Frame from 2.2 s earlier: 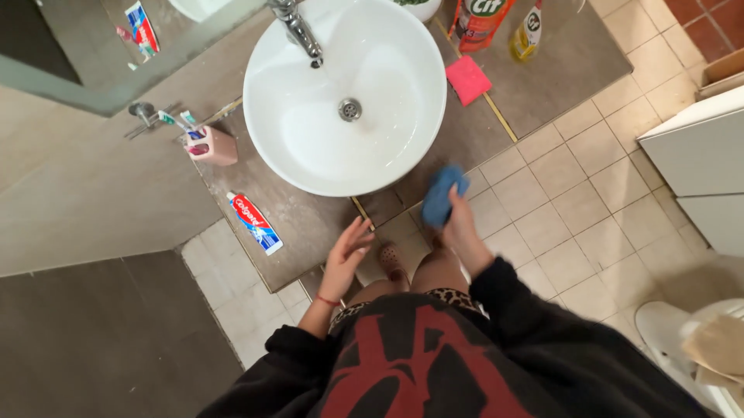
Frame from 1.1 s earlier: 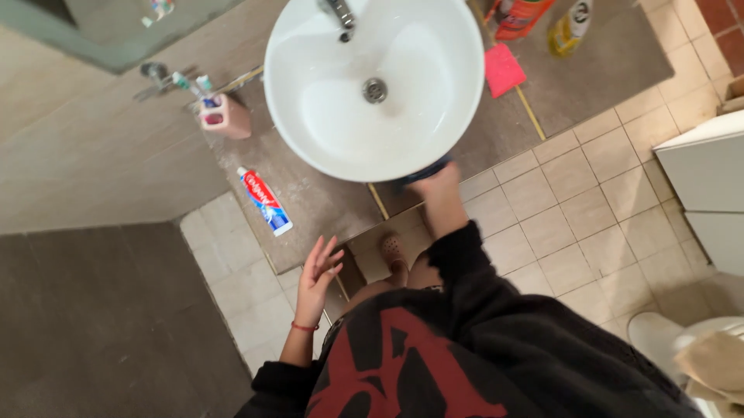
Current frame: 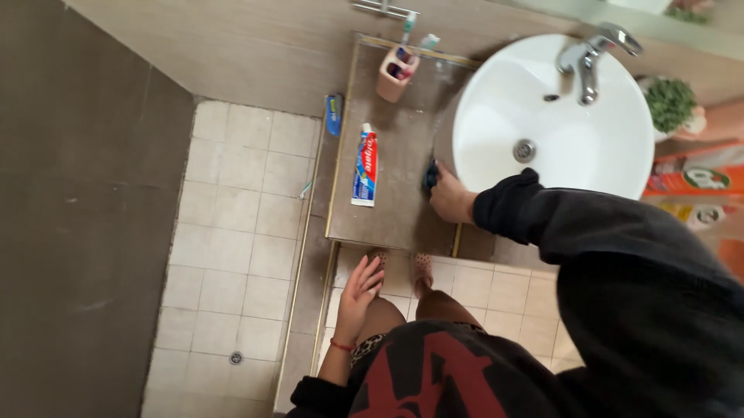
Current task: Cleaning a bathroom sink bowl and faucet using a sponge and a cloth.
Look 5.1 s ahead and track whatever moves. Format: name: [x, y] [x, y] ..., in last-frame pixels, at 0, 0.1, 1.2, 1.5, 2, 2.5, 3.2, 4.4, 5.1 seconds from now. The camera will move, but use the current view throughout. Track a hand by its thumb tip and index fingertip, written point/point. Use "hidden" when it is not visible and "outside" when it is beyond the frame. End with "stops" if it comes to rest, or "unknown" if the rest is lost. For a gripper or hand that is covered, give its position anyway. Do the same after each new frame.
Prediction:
blue cleaning cloth: [431, 176] [430, 167] [364, 193] [407, 237] [496, 232] [511, 200] [586, 199] [524, 164] [547, 135]
small green plant in a white pot: [665, 108] [665, 108] [665, 108] [665, 108] [665, 108] [665, 108] [665, 108] [571, 75] [629, 87]
left hand: [369, 289]/[364, 258] [368, 293]/[362, 261] [355, 301]/[346, 272] [363, 289]/[357, 257] [372, 231]/[352, 222] [353, 255]/[331, 241] [377, 196]/[365, 180] [562, 36]/[532, 63] [517, 85]/[510, 62]
right hand: [441, 206]/[446, 195] [441, 197]/[446, 188] [392, 230]/[382, 211] [443, 240]/[426, 234] [501, 235]/[510, 216] [515, 203]/[517, 186] [578, 211]/[590, 192] [532, 156]/[527, 140] [545, 142]/[546, 119]

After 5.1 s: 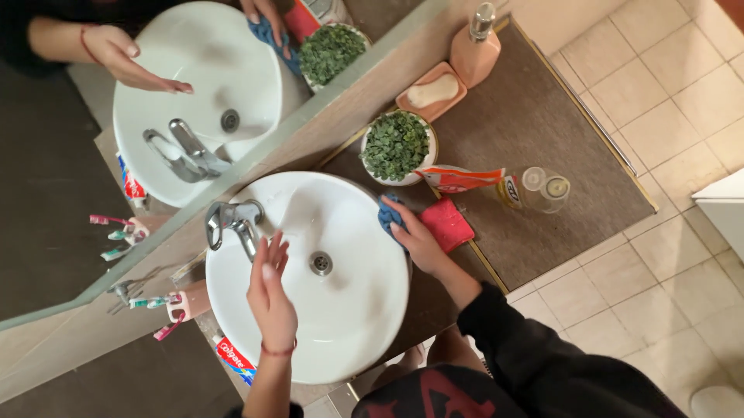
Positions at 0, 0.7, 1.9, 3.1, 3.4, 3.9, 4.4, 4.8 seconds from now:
blue cleaning cloth: [392, 216] [348, 178] [381, 224] [337, 240] [328, 238] [334, 234] [334, 239] [355, 270]
left hand: [268, 266]/[264, 237] [205, 359]/[205, 328] [194, 385]/[195, 352] [310, 224]/[327, 222] [297, 228]/[313, 221] [313, 232]/[324, 223] [330, 251]/[324, 229] [372, 276]/[372, 262]
right hand: [392, 226]/[383, 201] [352, 187]/[340, 168] [387, 202]/[383, 196] [329, 227]/[328, 217] [320, 229]/[320, 215] [327, 213]/[319, 218] [342, 223]/[352, 228] [342, 247]/[337, 253]

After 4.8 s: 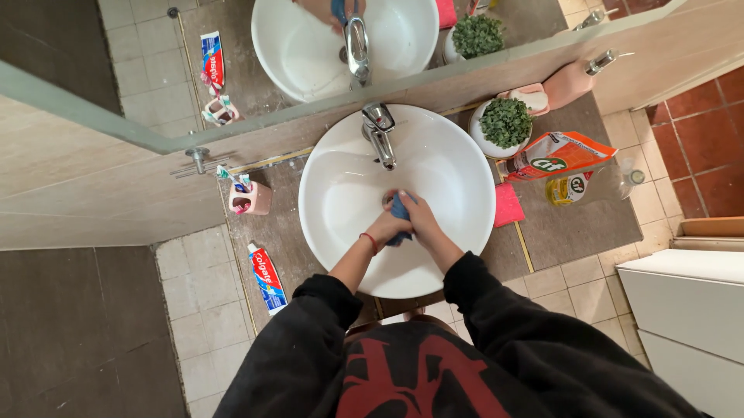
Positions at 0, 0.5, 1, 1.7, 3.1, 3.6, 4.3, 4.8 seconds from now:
blue cleaning cloth: [399, 217] [408, 221] [391, 206] [427, 132] [400, 175] [428, 150] [432, 141] [373, 187]
left hand: [414, 226]/[412, 217] [417, 236]/[414, 229] [396, 219]/[384, 200] [359, 260]/[341, 230] [384, 256]/[370, 220] [376, 268]/[362, 235] [368, 275]/[357, 241] [356, 279]/[345, 246]
right hand: [401, 191]/[390, 196] [406, 198]/[401, 205] [406, 206]/[396, 201] [417, 151]/[431, 126] [417, 180]/[406, 160] [424, 169]/[424, 141] [433, 159]/[428, 137] [384, 195]/[371, 185]

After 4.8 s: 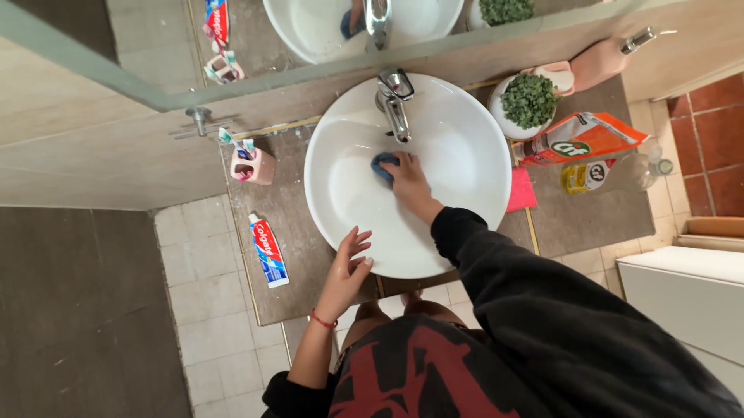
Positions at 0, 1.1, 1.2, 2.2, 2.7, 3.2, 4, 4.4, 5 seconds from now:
blue cleaning cloth: [386, 166] [350, 150] [342, 156] [340, 166] [381, 153] [417, 153] [339, 207] [333, 169] [326, 235]
left hand: [368, 261]/[357, 226] [322, 288]/[308, 253] [322, 285]/[309, 251] [333, 264]/[323, 232] [341, 260]/[333, 228] [326, 265]/[323, 234] [320, 270]/[316, 239] [306, 249]/[307, 234] [291, 266]/[296, 254]
right hand: [397, 175]/[384, 164] [343, 169]/[353, 147] [350, 174]/[351, 151] [349, 183]/[336, 174] [384, 175]/[380, 166] [414, 161]/[417, 151] [346, 214]/[334, 203] [334, 169]/[335, 154] [336, 257]/[315, 238]

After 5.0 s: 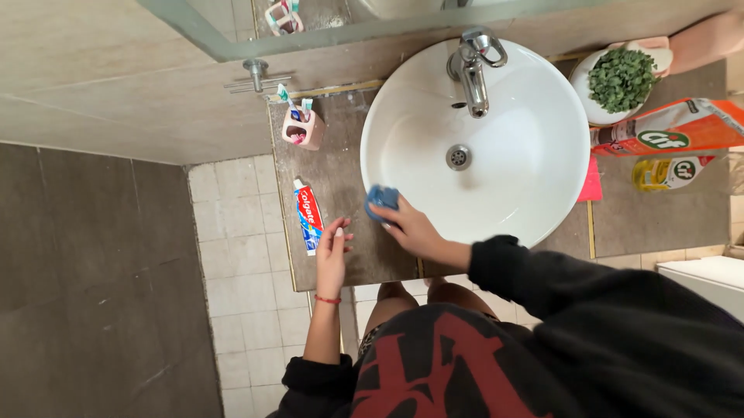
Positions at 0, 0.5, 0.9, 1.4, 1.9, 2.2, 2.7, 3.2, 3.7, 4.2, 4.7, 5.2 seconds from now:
blue cleaning cloth: [381, 203] [398, 230] [368, 158] [369, 186] [394, 217] [485, 241] [383, 152] [503, 232] [573, 111] [483, 237] [553, 84] [444, 224]
left hand: [338, 232]/[342, 220] [335, 233]/[339, 221] [324, 244]/[326, 230] [324, 247]/[325, 230] [316, 253]/[317, 237] [314, 248]/[316, 232] [327, 237]/[328, 221] [336, 229]/[337, 213] [330, 224]/[333, 207] [339, 206]/[342, 190] stops
right hand: [388, 227]/[370, 205] [406, 247]/[384, 232] [376, 178]/[360, 164] [378, 202]/[361, 196] [403, 226]/[385, 227] [494, 260]/[475, 259] [384, 155]/[381, 136] [498, 240]/[511, 245] [564, 140]/[564, 135] [482, 246]/[476, 246] [547, 126]/[547, 122] [452, 238]/[438, 234]

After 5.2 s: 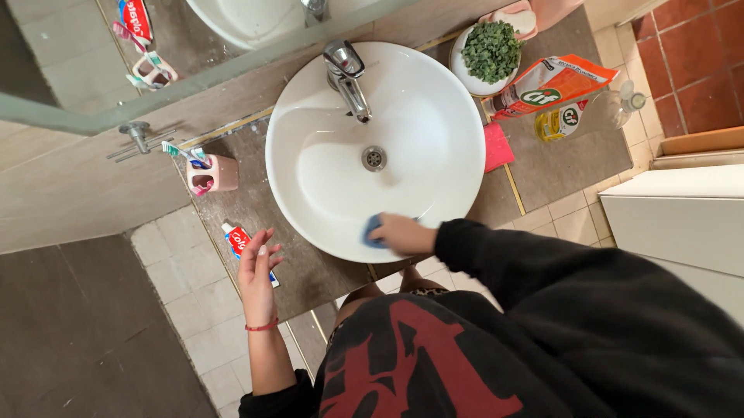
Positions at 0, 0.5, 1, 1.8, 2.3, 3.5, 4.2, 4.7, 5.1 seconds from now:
blue cleaning cloth: [375, 231] [432, 208] [400, 122] [380, 147] [364, 144] [351, 140] [367, 157] [373, 147] [373, 145]
left hand: [264, 249]/[264, 232] [255, 253]/[256, 234] [252, 257]/[253, 239] [375, 142]/[356, 133] [367, 141]/[351, 130] [344, 136]/[349, 133] [384, 164]/[383, 152] [380, 152]/[378, 148] [381, 153]/[373, 134]
right hand: [387, 243]/[373, 242] [446, 211]/[438, 214] [399, 116]/[390, 106] [385, 126]/[383, 117] [375, 131]/[376, 124] [368, 140]/[362, 123] [351, 127]/[346, 138] [358, 128]/[356, 129] [368, 113]/[357, 118]

